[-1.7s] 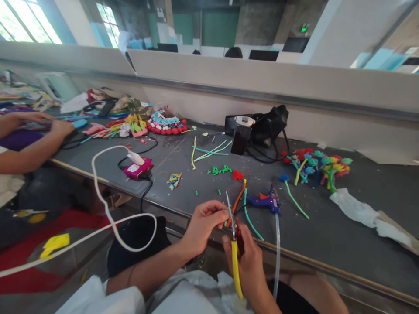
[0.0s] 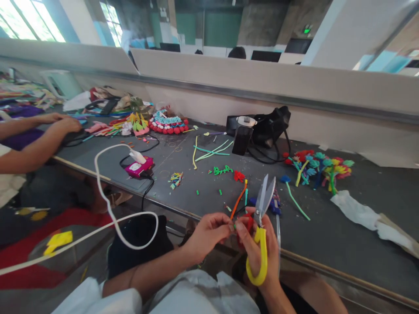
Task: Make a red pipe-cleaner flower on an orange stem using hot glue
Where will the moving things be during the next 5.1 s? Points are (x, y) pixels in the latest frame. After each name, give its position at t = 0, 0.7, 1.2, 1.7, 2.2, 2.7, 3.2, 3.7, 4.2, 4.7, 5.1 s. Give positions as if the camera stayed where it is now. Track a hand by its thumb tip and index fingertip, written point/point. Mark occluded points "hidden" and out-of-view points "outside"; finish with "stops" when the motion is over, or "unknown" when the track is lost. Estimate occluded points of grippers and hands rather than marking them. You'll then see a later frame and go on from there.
yellow-handled scissors: (259, 226) (240, 242) (234, 248) (234, 248) (253, 233) (256, 231) (234, 247) (233, 248) (233, 248) (235, 246) (235, 243)
short green pipe-cleaner piece: (234, 226) (226, 205) (225, 205) (225, 205) (232, 232) (233, 227) (227, 203) (227, 203) (227, 204) (227, 202) (223, 203)
left hand: (237, 227)/(233, 233) (226, 211)/(225, 214) (226, 210)/(225, 214) (226, 211)/(225, 214) (233, 234)/(229, 238) (230, 230)/(230, 234) (227, 209)/(226, 212) (228, 209)/(225, 211) (228, 208)/(226, 211) (228, 207)/(226, 209) (224, 207)/(222, 209)
right hand: (241, 224)/(246, 212) (234, 239)/(240, 227) (229, 246)/(234, 234) (231, 247)/(233, 236) (238, 231)/(242, 220) (239, 226)/(245, 216) (228, 244)/(231, 234) (229, 246)/(230, 237) (227, 244)/(227, 235) (228, 241)/(227, 238) (229, 239)/(232, 231)

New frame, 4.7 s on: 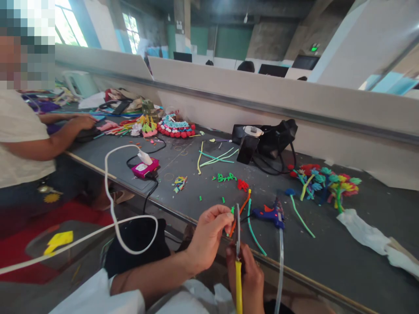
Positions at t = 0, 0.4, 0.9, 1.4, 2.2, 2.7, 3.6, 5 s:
yellow-handled scissors: (238, 258) (238, 255) (256, 244) (260, 242) (250, 251) (237, 256) (237, 258) (255, 243)
short green pipe-cleaner piece: (232, 211) (229, 211) (231, 224) (233, 238) (229, 213) (229, 209) (232, 211) hidden
left hand: (233, 216)/(232, 218) (229, 215)/(227, 218) (229, 242)/(229, 248) (226, 239)/(229, 243) (230, 217)/(228, 220) (231, 213)/(229, 216) (232, 214)/(232, 218) (229, 240)/(231, 244)
right hand: (230, 252)/(229, 248) (231, 250)/(235, 241) (238, 237)/(243, 227) (239, 236)/(247, 225) (240, 243)/(244, 230) (234, 251)/(236, 237) (233, 253)/(234, 242) (239, 237)/(242, 230)

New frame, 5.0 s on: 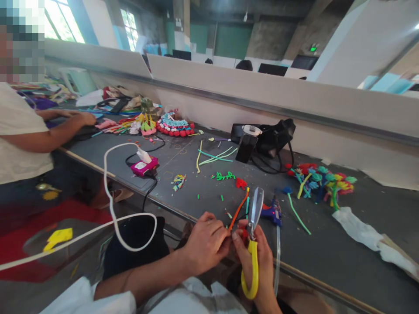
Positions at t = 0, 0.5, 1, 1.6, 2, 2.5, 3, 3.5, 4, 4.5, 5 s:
yellow-handled scissors: (252, 239) (251, 239) (235, 250) (233, 250) (234, 251) (233, 250) (238, 249) (254, 242) (253, 235) (239, 242) (232, 247)
short green pipe-cleaner piece: hidden (229, 232) (225, 203) (226, 205) (226, 206) (226, 206) (224, 204) (227, 219) (229, 232) (224, 203) (226, 203)
left hand: (227, 236)/(229, 240) (226, 239)/(227, 241) (225, 209)/(223, 211) (227, 210)/(224, 214) (227, 210)/(224, 214) (228, 210)/(225, 215) (224, 210)/(221, 215) (228, 241)/(226, 246) (227, 235)/(225, 237) (224, 208)/(221, 211) (227, 208)/(224, 212)
right hand: (237, 233)/(240, 226) (237, 233)/(239, 222) (229, 244)/(233, 234) (230, 244)/(232, 235) (231, 245)/(232, 237) (231, 246)/(232, 236) (230, 244)/(232, 237) (236, 235)/(241, 226) (234, 231)/(239, 221) (231, 236)/(233, 228) (228, 242)/(230, 233)

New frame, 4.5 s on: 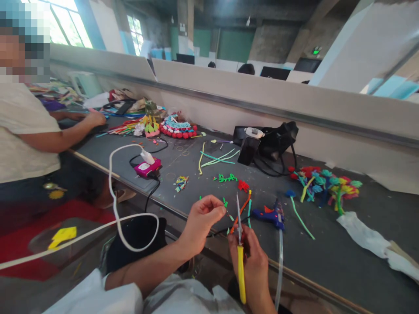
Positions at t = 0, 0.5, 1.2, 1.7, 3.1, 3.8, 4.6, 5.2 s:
yellow-handled scissors: (240, 244) (233, 250) (233, 251) (255, 266) (246, 248) (245, 250) (249, 248) (252, 248)
short green pipe-cleaner piece: (226, 205) (228, 204) (229, 204) (220, 180) hidden hidden hidden hidden
short green pipe-cleaner piece: (223, 200) (223, 200) (223, 200) (223, 200) (237, 201) (238, 203) (229, 241) (231, 240)
left hand: (226, 209)/(223, 212) (229, 210)/(226, 213) (229, 210)/(227, 214) (221, 183)/(222, 185) (240, 204)/(238, 206) (240, 208)/(237, 211) (222, 248)/(224, 250) (229, 244)/(227, 244)
right hand: (232, 238)/(235, 230) (229, 244)/(231, 235) (228, 245)/(229, 240) (245, 258)/(246, 256) (241, 242)/(245, 235) (245, 247)/(248, 235) (235, 243)/(240, 233) (238, 242)/(241, 232)

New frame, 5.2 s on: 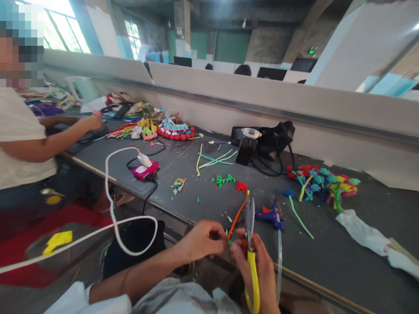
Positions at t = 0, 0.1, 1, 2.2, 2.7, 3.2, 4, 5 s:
yellow-handled scissors: (251, 249) (251, 250) (237, 257) (256, 251) (238, 259) (236, 259) (237, 260) (247, 255)
short green pipe-cleaner piece: (229, 242) (228, 226) (230, 210) (235, 245) (229, 210) (233, 211) (234, 211) (233, 216)
left hand: (226, 246)/(225, 247) (227, 232)/(225, 232) (232, 215)/(228, 218) (230, 249)/(231, 250) (229, 214)/(227, 216) (234, 216)/(231, 219) (236, 215)/(232, 219) (232, 220)/(230, 223)
right hand: (236, 244)/(239, 234) (237, 244)/(241, 234) (236, 253)/(239, 242) (241, 246)/(243, 235) (233, 252)/(236, 242) (233, 252)/(235, 247) (233, 254)/(234, 247) (237, 248)/(236, 244)

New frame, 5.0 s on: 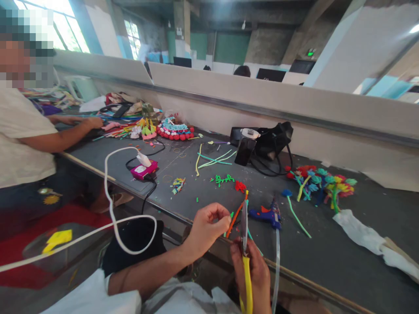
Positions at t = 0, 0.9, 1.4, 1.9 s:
yellow-handled scissors: (245, 254) (248, 253) (235, 259) (235, 259)
short green pipe-cleaner piece: (232, 215) (229, 244) (230, 209) (233, 211)
left hand: (230, 220)/(228, 223) (226, 253)/(225, 253) (230, 213)/(228, 216) (233, 216)/(231, 220)

